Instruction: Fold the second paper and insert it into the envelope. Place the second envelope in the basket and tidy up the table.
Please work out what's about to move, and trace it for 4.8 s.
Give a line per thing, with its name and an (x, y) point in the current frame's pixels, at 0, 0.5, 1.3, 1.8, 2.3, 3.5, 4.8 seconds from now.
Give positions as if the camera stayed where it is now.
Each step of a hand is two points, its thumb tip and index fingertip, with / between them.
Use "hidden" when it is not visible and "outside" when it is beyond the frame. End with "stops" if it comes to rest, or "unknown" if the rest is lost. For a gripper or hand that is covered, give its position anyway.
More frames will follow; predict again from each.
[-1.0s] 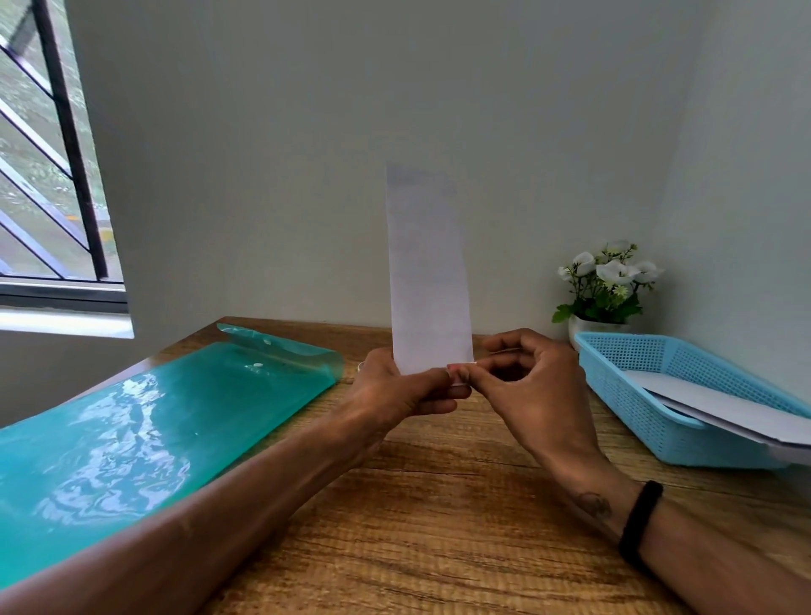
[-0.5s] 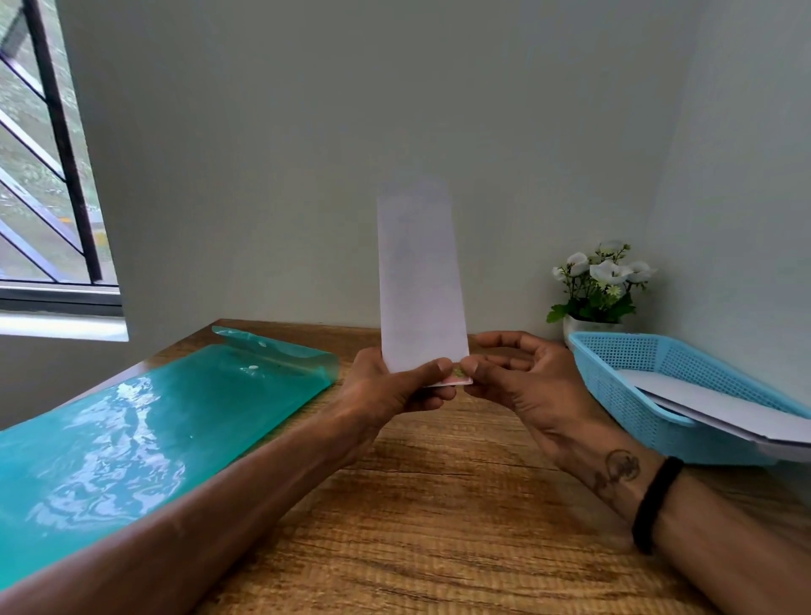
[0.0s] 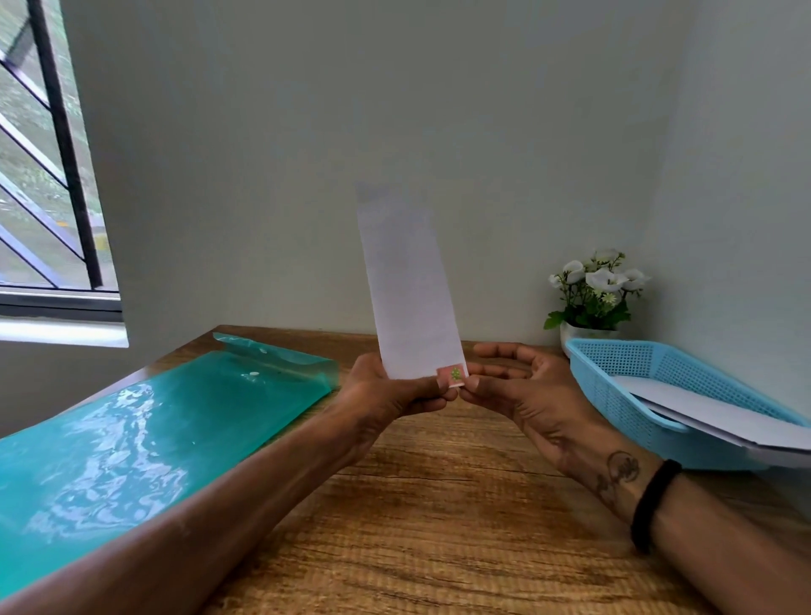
white envelope with red sticker: (411, 287) (395, 337) (470, 281) (643, 256) outside (777, 413) (724, 400)
left hand: (449, 384)/(432, 363) (359, 310)/(358, 304) (465, 230)/(459, 247) outside/(760, 289) outside (786, 437)/(792, 415) (388, 391)/(381, 366)
right hand: (468, 388)/(477, 356) (473, 397)/(474, 364) (512, 163)/(501, 147) outside outside outside (595, 477)/(578, 462)

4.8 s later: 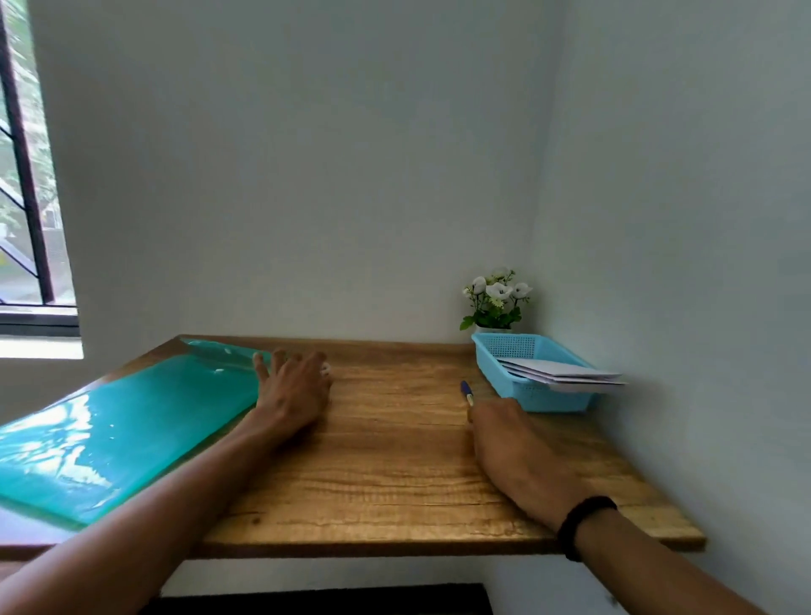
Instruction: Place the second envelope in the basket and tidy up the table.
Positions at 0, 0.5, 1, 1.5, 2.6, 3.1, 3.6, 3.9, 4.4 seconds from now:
small tape roll: (326, 369) (400, 358) (432, 342) stops
pen with blue cap: (469, 399) (449, 345) (454, 343) (450, 338) (429, 350) stops
green plastic folder: (133, 425) (133, 425) (133, 425) (133, 425) (198, 440) (197, 444) (170, 439) (153, 404) (157, 398)
left hand: (333, 375)/(328, 358) (405, 357)/(405, 355) (439, 341)/(434, 339) (430, 350)/(419, 338) (176, 389)/(200, 373) (174, 382)/(193, 372) (169, 381)/(180, 369) (137, 406)/(133, 388) (144, 398)/(136, 384)
right hand: (474, 420)/(467, 414) (452, 361)/(448, 362) (440, 362)/(440, 360) (448, 359)/(449, 350) (226, 368)/(214, 356) (218, 368)/(216, 371) (164, 406)/(198, 380) (146, 396)/(189, 371) (163, 389)/(205, 370)

